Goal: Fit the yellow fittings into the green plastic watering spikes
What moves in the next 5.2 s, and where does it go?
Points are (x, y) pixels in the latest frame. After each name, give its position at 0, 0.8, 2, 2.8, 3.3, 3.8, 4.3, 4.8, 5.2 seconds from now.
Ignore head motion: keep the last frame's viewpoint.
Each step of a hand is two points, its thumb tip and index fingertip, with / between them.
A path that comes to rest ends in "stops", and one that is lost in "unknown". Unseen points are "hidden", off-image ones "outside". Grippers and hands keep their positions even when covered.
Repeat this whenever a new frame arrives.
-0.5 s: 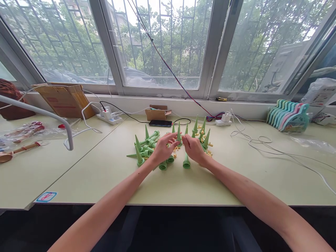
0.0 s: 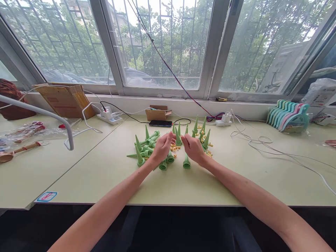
green plastic watering spike: hidden (176, 141) (180, 148) stops
left hand: (173, 133)/(178, 139) (175, 133)/(174, 152) (182, 142)/(178, 148) stops

